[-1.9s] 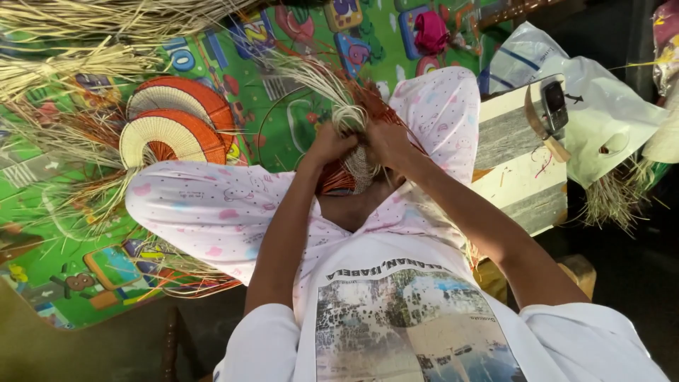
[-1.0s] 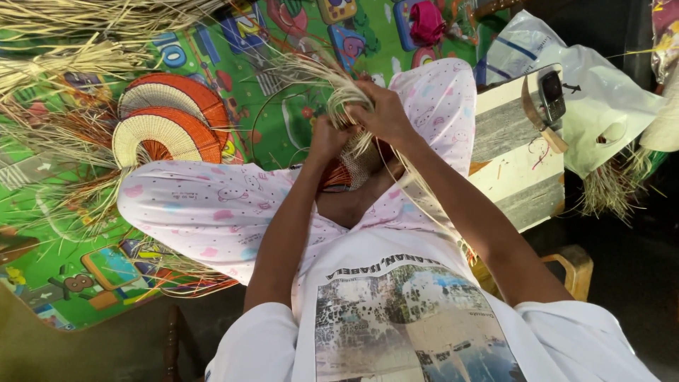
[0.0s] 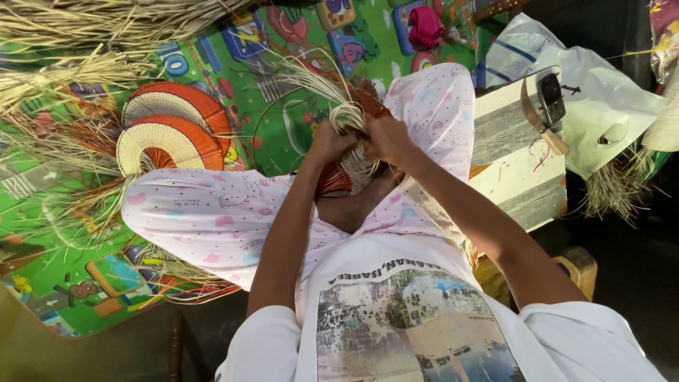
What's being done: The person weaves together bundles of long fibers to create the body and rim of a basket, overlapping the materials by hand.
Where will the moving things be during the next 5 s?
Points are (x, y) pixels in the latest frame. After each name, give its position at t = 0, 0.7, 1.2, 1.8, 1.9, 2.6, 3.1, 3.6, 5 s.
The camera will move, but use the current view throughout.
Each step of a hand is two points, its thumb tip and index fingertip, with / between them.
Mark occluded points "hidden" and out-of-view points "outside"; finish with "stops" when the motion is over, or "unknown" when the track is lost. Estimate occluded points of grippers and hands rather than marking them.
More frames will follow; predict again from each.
right hand: (367, 144)/(369, 128) (363, 130)/(372, 125) (348, 119)/(356, 107) (358, 113)/(359, 103) (358, 100)/(365, 87) (357, 119)/(362, 112) (365, 134)/(364, 105) (353, 117)/(363, 82) (365, 131)/(377, 128)

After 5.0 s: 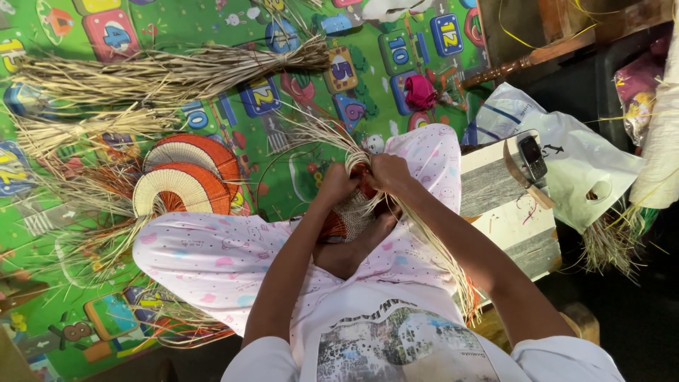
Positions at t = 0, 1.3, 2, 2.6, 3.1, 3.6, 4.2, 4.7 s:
right hand: (367, 178)/(378, 175) (357, 178)/(366, 165) (368, 180)/(378, 179) (349, 165)/(357, 175) (356, 168)/(355, 157) (371, 177)/(375, 168) (362, 174)/(367, 163) (372, 167)/(380, 164)

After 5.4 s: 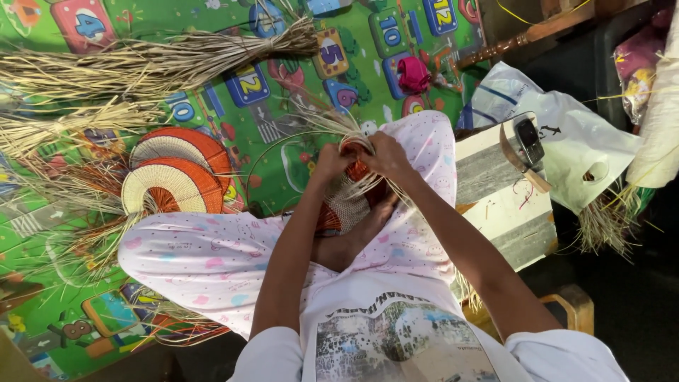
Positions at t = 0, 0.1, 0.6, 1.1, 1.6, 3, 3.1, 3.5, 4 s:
left hand: (357, 157)/(350, 154) (356, 157)/(353, 157) (357, 158)/(347, 159) (356, 154)/(350, 156) (356, 155)/(350, 157) (354, 152)/(348, 157) (352, 153)/(343, 160) (349, 151)/(346, 154) (347, 147)/(344, 156)
right hand: (359, 155)/(366, 152) (345, 162)/(351, 154) (360, 141)/(361, 126) (361, 148)/(364, 141) (369, 160)/(382, 161) (369, 159)/(382, 156) (367, 154)/(379, 151) (352, 139)/(348, 114) (355, 138)/(353, 113)

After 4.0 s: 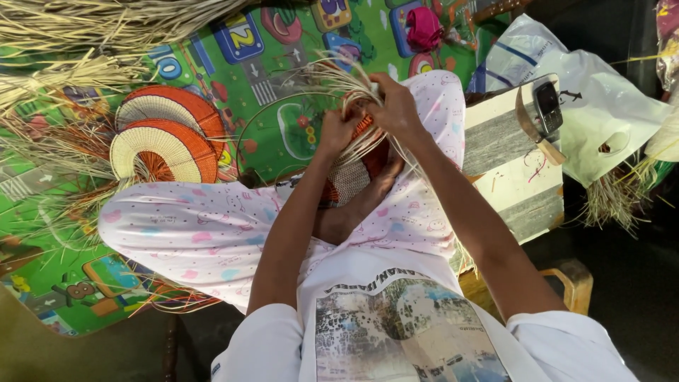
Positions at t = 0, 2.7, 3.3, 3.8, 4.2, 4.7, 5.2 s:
partly woven orange and cream basket piece with long loose fibers: (350, 171) (372, 173) (368, 175) (363, 170) (363, 174) (372, 168) (377, 166)
left hand: (356, 117)/(353, 127) outside (388, 119)/(376, 116) (379, 114)/(375, 101) (366, 112)/(366, 113) (382, 119)/(384, 117) (391, 127)/(395, 110)
right hand: (366, 109)/(366, 80) (553, 214)/(588, 193) (459, 153)/(461, 142) (379, 159)/(385, 150) (392, 117)/(393, 125) (421, 60)/(419, 75) unknown

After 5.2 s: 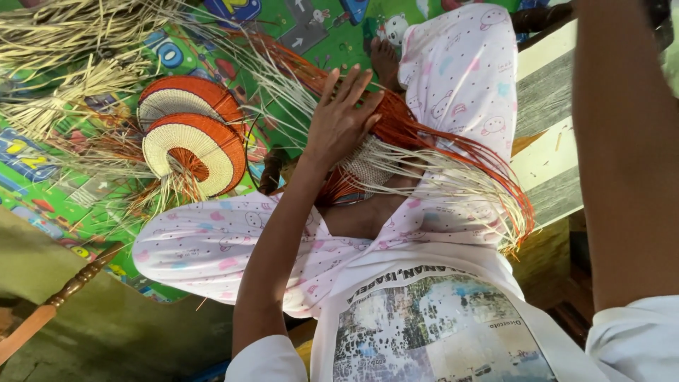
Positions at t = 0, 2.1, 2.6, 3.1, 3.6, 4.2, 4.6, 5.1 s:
partly woven orange and cream basket piece with long loose fibers: (367, 164) (368, 163) (370, 165) (366, 177) (350, 165) stops
left hand: (380, 114)/(380, 93) (377, 97)/(366, 88) (344, 77)/(348, 93) (369, 134)/(367, 123) (303, 189)/(316, 199) (280, 180)/(279, 180) (298, 183)/(293, 180) (309, 202)/(308, 195)

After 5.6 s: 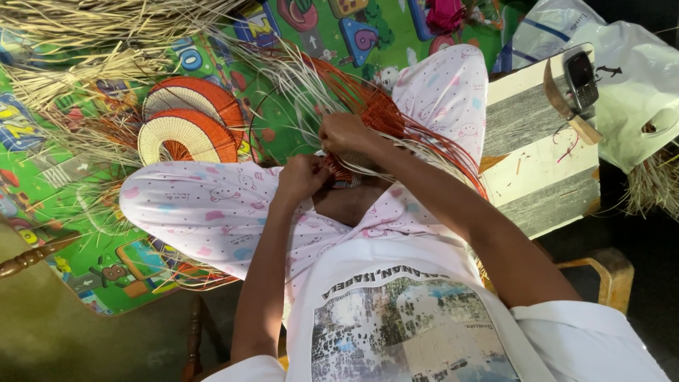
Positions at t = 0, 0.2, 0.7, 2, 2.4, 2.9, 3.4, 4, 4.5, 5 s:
partly woven orange and cream basket piece with long loose fibers: (361, 147) (360, 141) (364, 142) (358, 147) (355, 158) (352, 152) (350, 131) stops
left hand: (328, 172)/(325, 171) (330, 172)/(325, 170) (329, 182)/(326, 183) (272, 301)/(264, 309) (302, 157)/(295, 148) (323, 154)/(323, 146) (318, 141)/(315, 139) (321, 144)/(318, 137) (328, 147)/(320, 128) (323, 152)/(323, 142)
right hand: (321, 145)/(334, 148) (317, 139)/(323, 138) (339, 173)/(326, 172) (327, 177)/(318, 169) (377, 87)/(373, 82) (354, 134)/(350, 110) unknown

